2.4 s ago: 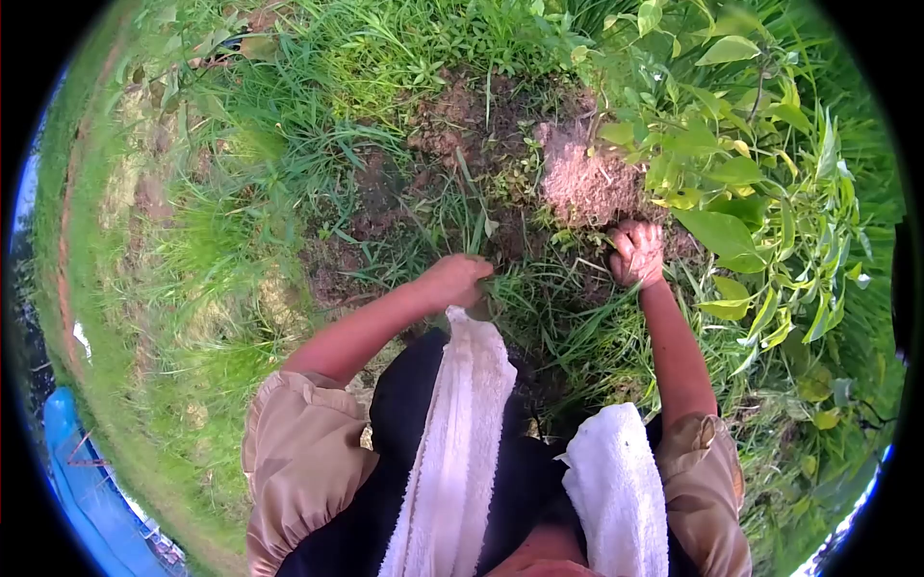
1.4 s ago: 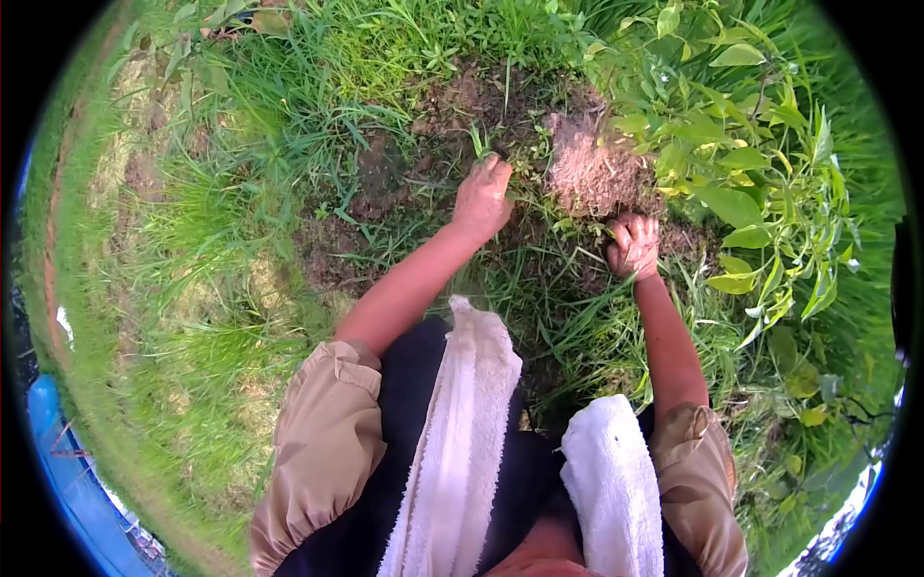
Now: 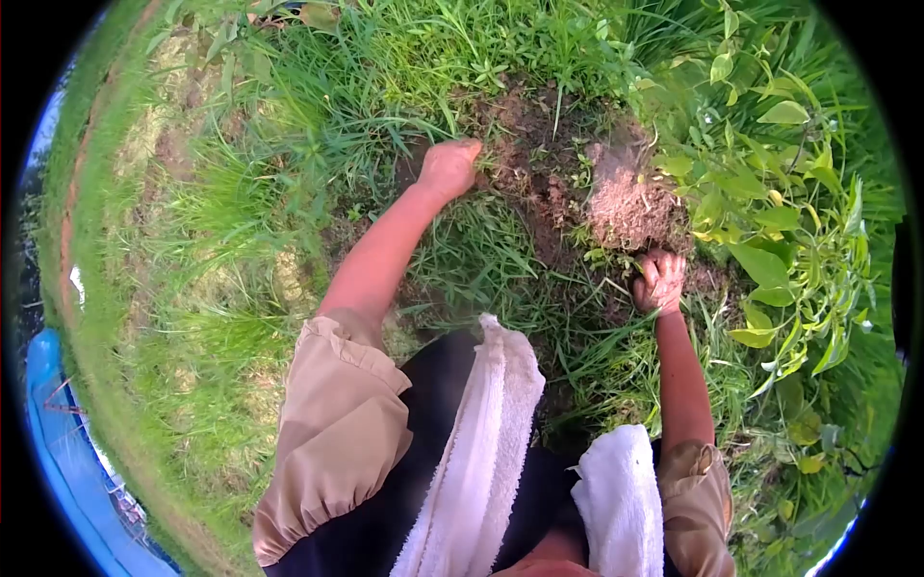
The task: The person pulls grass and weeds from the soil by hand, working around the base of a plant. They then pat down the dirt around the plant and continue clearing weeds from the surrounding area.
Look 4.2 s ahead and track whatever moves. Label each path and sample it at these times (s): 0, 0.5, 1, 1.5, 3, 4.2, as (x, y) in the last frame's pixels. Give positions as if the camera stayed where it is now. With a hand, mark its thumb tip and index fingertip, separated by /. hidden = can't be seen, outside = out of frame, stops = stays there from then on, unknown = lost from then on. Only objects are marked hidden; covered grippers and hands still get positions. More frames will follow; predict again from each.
long blue-green grass clump with roots: (372, 141) (372, 141) (345, 129) (342, 132) (389, 174) (374, 167)
left hand: (466, 165)/(477, 151) (450, 177)/(459, 168) (372, 144)/(365, 122) (368, 148)/(364, 147) (379, 141)/(386, 145) (381, 160)/(377, 155)
right hand: (642, 278)/(640, 256) (641, 278)/(640, 256) (642, 279)/(639, 258) (641, 280)/(638, 257) (433, 217)/(438, 186) (383, 186)/(393, 190)

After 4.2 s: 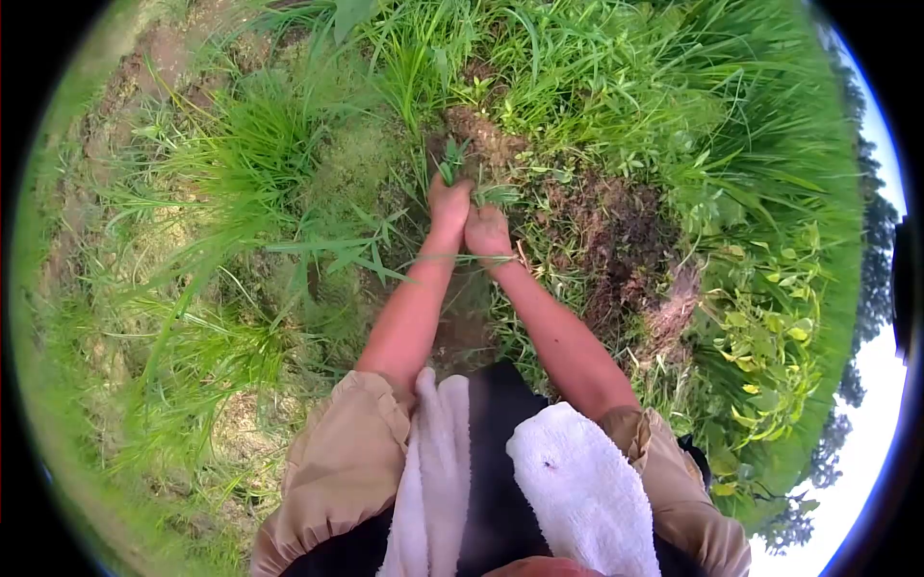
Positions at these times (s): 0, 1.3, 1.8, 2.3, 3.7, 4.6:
long blue-green grass clump with roots: (456, 185) (633, 345) (581, 320) stops
left hand: (468, 181)/(462, 171) (585, 332)/(583, 330) (594, 337)/(590, 332) (573, 329)/(568, 328) (479, 203)/(487, 193) (508, 122)/(502, 113)
right hand: (466, 212)/(469, 217) (691, 375)/(694, 344) (646, 412)/(647, 395) (673, 379)/(677, 352) (598, 348)/(603, 341) (595, 349)/(603, 346)

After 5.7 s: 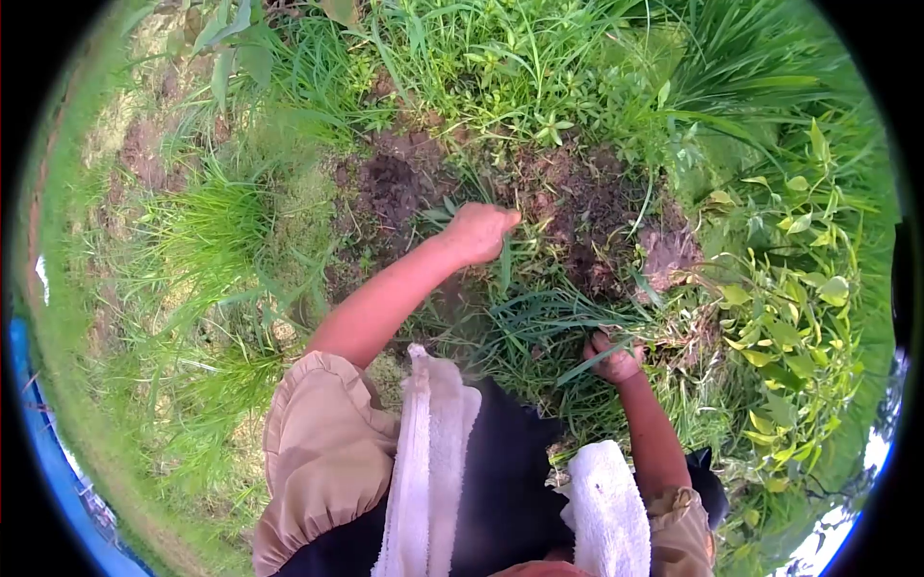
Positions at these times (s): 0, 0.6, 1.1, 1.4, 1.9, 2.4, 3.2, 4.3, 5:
small tuft of green weeds: hidden (526, 122) (535, 127) (570, 223) hidden hidden hidden hidden hidden
handful of green grass blades: hidden hidden hidden hidden hidden (474, 52) (472, 55) (472, 138) (474, 164)
left hand: (499, 227)/(507, 225) (526, 217)/(543, 206) (528, 135)/(522, 122) (543, 226)/(561, 221) (516, 111)/(523, 97) (501, 104)/(499, 79) (480, 74)/(475, 66) (503, 175)/(512, 165) (462, 143)/(457, 139)

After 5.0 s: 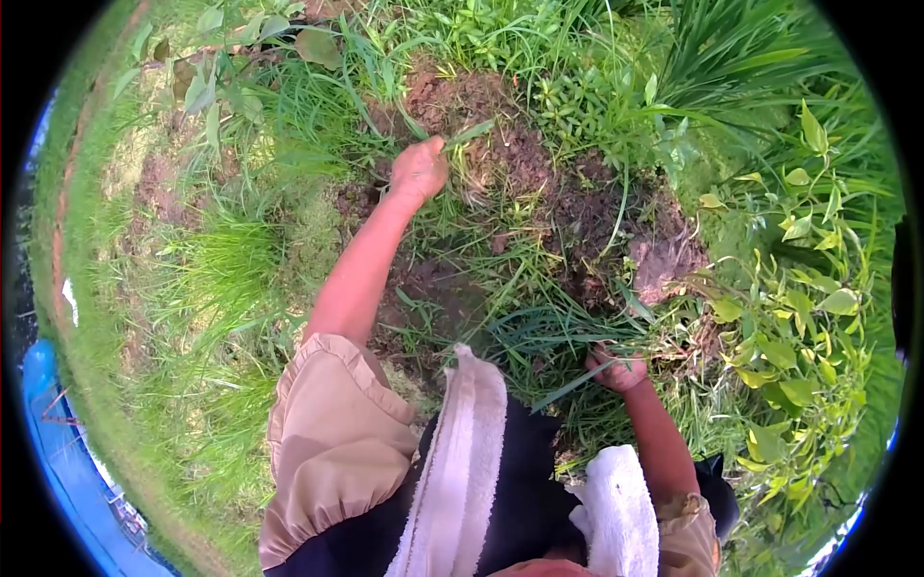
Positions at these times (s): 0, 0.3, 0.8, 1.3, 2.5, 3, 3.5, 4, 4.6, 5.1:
handful of thin grass: hidden hidden hidden (325, 122) (325, 109) (319, 141) (339, 189) (385, 211) (385, 211) hidden
left hand: (448, 164)/(444, 160) (420, 119)/(430, 92) (421, 133)/(419, 120) (384, 144)/(384, 141) (354, 122)/(349, 117) (342, 150)/(342, 134) (368, 197)/(378, 182) (365, 186)/(364, 177) (363, 168)/(363, 161) (471, 252)/(455, 188)
right hand: (590, 365)/(594, 344) (591, 362)/(593, 353) (592, 363)/(598, 364) (592, 360)/(601, 362) (591, 362)/(595, 352) (594, 363)/(595, 346) (593, 361)/(595, 353) (592, 357)/(598, 362) (593, 358)/(598, 357) (595, 360)/(601, 355)

